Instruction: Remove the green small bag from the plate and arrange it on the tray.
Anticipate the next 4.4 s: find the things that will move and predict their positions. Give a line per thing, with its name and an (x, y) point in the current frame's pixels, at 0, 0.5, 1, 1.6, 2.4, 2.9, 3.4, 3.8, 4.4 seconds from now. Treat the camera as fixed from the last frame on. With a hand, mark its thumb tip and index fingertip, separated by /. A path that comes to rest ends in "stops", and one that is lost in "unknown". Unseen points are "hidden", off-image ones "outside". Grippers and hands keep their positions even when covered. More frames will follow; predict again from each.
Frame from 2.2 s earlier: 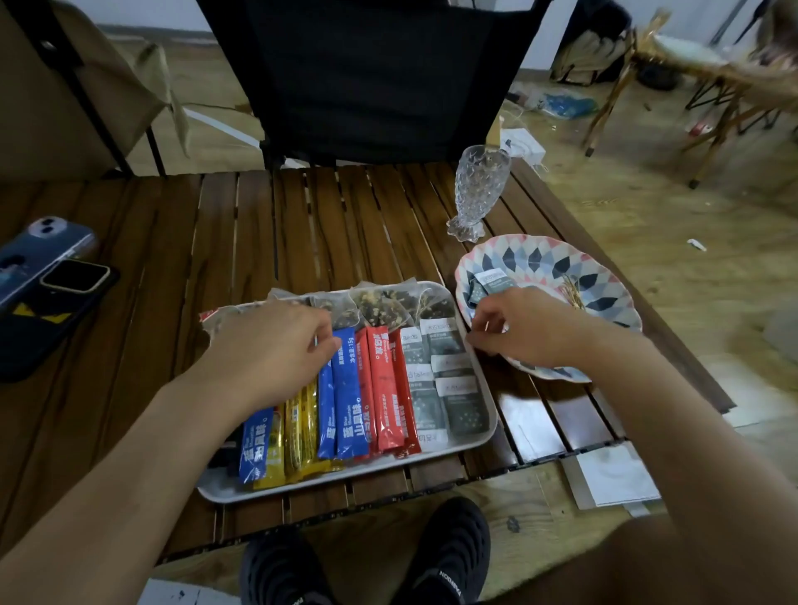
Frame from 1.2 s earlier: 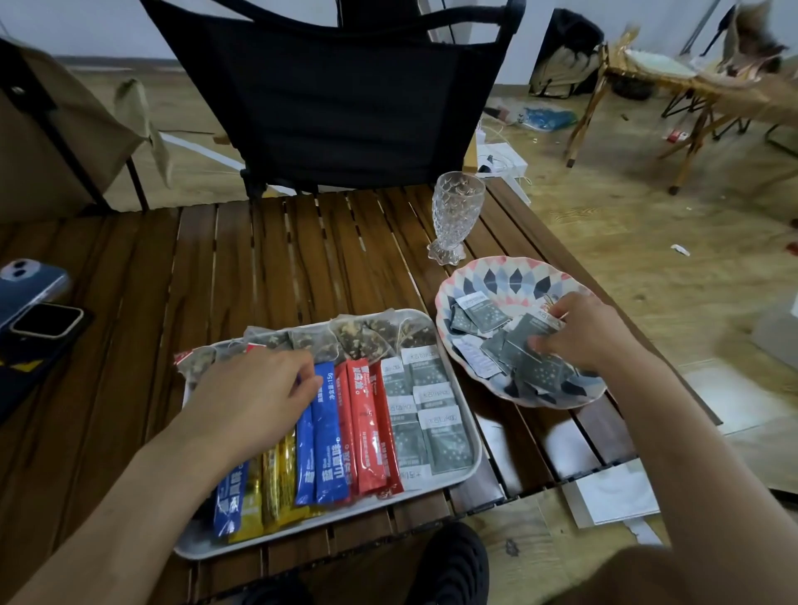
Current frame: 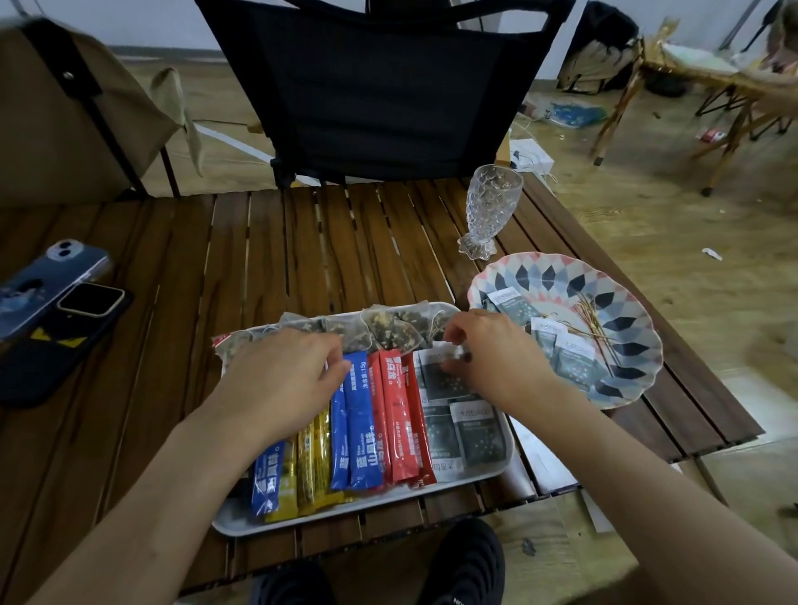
small green tea bag: (440, 372) (451, 384) stops
small green tea bag: (575, 361) (574, 360) (573, 360) (564, 344) (510, 346) (472, 396) (470, 419) (462, 438) (467, 440)
right hand: (442, 357)/(445, 332) (469, 335)/(464, 330) (559, 372)/(583, 345) (553, 333)/(565, 328) (509, 339)/(511, 334) (464, 392)/(465, 378) (453, 414)/(460, 395) (451, 433)/(460, 397) (515, 307)/(520, 295)

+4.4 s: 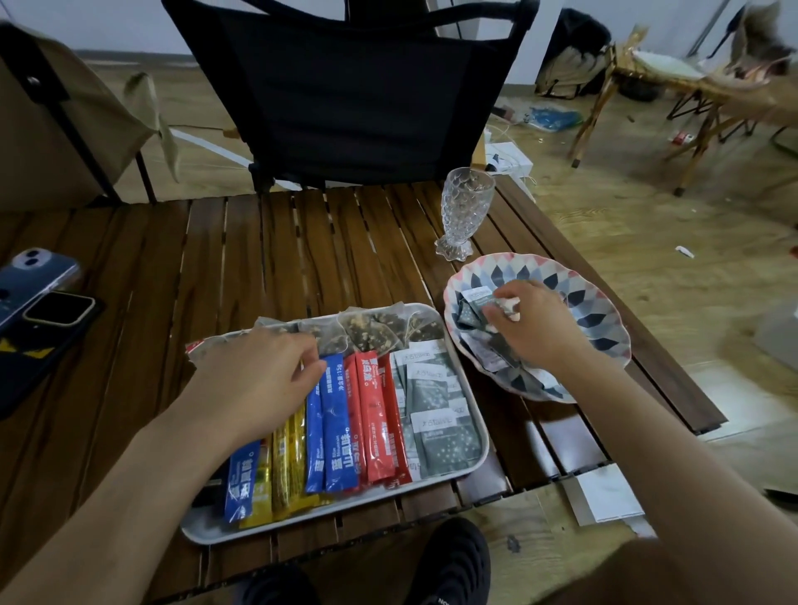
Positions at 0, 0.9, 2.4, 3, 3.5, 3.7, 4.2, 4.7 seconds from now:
small green tea bag: (483, 304) (486, 332) (454, 349) (432, 367) stops
right hand: (489, 306)/(495, 294) (469, 343)/(487, 319) (464, 341)/(469, 345) (441, 355)/(466, 361) (443, 346)/(444, 338) (517, 340)/(532, 330) (510, 357)/(544, 349) (508, 363)/(532, 334)

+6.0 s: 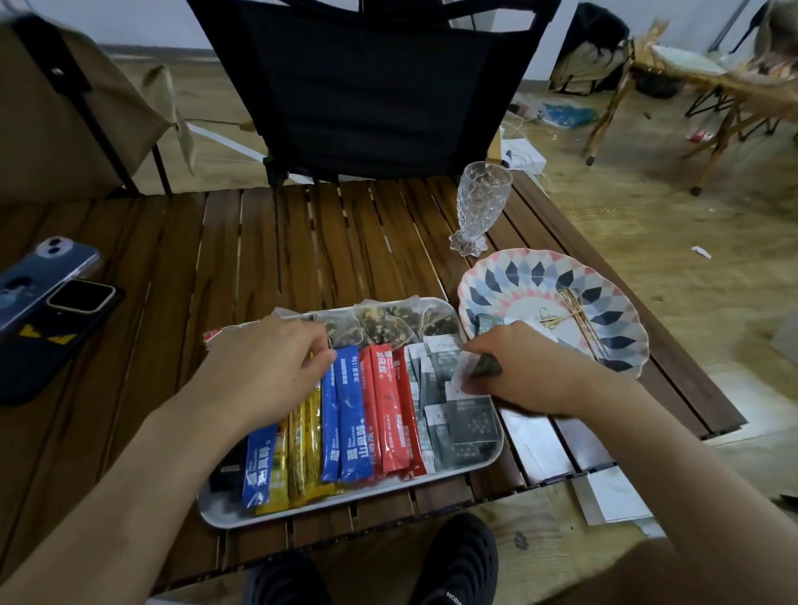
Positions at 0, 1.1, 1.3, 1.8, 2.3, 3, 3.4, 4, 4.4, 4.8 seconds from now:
small green tea bag: (471, 372) (450, 392) (450, 395) (470, 409) stops
small green tea bag: (490, 324) (490, 324) (490, 324) (496, 327) (523, 306) (476, 332) (472, 339) (448, 360) (427, 372) (422, 375)
right hand: (461, 384)/(458, 374) (425, 414)/(430, 399) (426, 416)/(426, 413) (500, 336)/(504, 307) (509, 309)/(504, 308) (452, 344)/(458, 348) (446, 351)/(451, 340) (438, 359)/(454, 361) (427, 366)/(427, 323) (410, 389)/(399, 352)

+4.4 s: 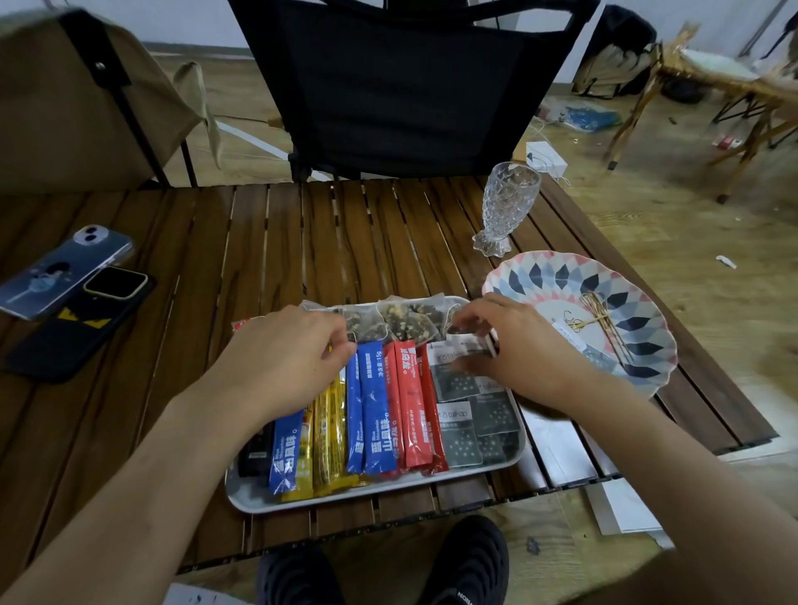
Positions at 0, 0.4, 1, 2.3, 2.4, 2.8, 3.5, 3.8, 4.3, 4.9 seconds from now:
small green tea bag: (561, 345) (561, 345) (556, 344) (469, 392) stops
small green tea bag: (604, 369) (604, 369) (604, 369) (604, 369) (604, 369) (604, 369) (601, 369) (593, 368) (539, 361) (497, 427)
right hand: (452, 363)/(452, 321) (434, 386)/(423, 349) (547, 350)/(578, 334) (465, 380)/(465, 357) (464, 381)/(464, 361) (549, 336)/(556, 329) (578, 384)/(607, 375) (574, 385)/(605, 385) (540, 359)/(542, 357) (488, 408)/(496, 382)

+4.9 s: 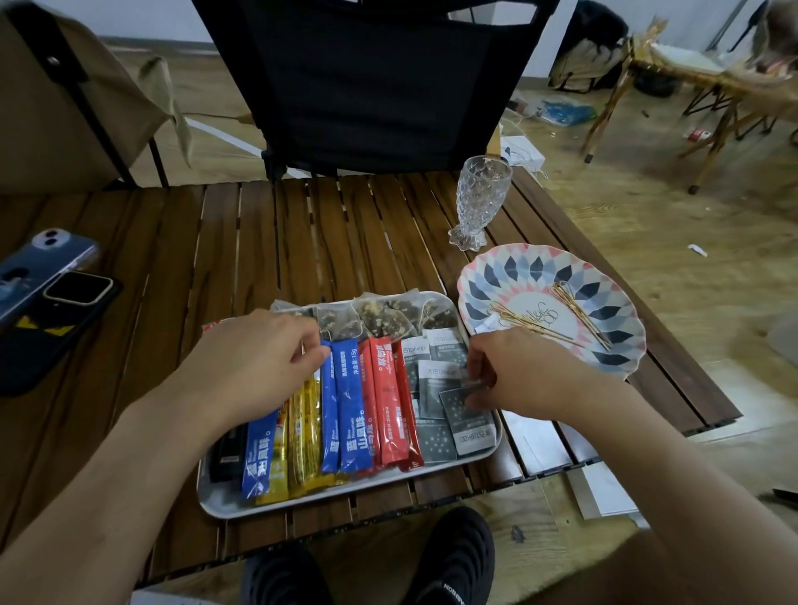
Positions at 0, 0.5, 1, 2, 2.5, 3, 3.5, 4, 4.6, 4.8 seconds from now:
small green tea bag: (491, 327) (491, 327) (505, 332) (477, 318) (426, 377) (422, 383) stops
bunch of thin gold sticks: (530, 323) (530, 323) (530, 323) (530, 323) (530, 323) (530, 323) (530, 323) (524, 319) (525, 328) (517, 333)
right hand: (464, 401)/(471, 375) (458, 433)/(465, 410) (493, 348)/(506, 340) (481, 317)/(485, 319) (431, 376)/(448, 368) (420, 373)/(442, 373) (415, 389)/(429, 384) (538, 333)/(547, 328) (533, 346)/(537, 339) (524, 346)/(529, 351)

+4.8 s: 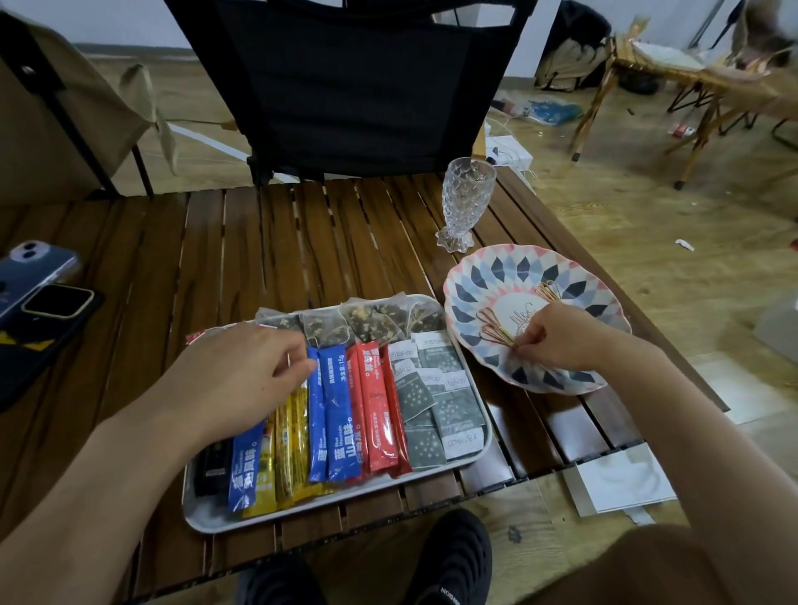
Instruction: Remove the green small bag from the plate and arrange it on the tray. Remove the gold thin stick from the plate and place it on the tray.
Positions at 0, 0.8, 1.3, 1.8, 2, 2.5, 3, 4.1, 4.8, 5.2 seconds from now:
bunch of thin gold sticks: (504, 334) (414, 388) stops
bunch of thin gold sticks: (550, 294) (550, 294) (550, 294) (550, 294) (550, 294) (550, 294) (555, 322) (418, 374) (409, 408) (414, 409)
right hand: (512, 346)/(518, 351) (426, 395)/(437, 401) (425, 390)/(434, 392) (437, 382)/(446, 387) (446, 380)/(461, 389) (532, 317)/(534, 319) (560, 324)/(576, 341) (419, 371)/(432, 377) (403, 385)/(431, 396) (425, 370)/(442, 379)

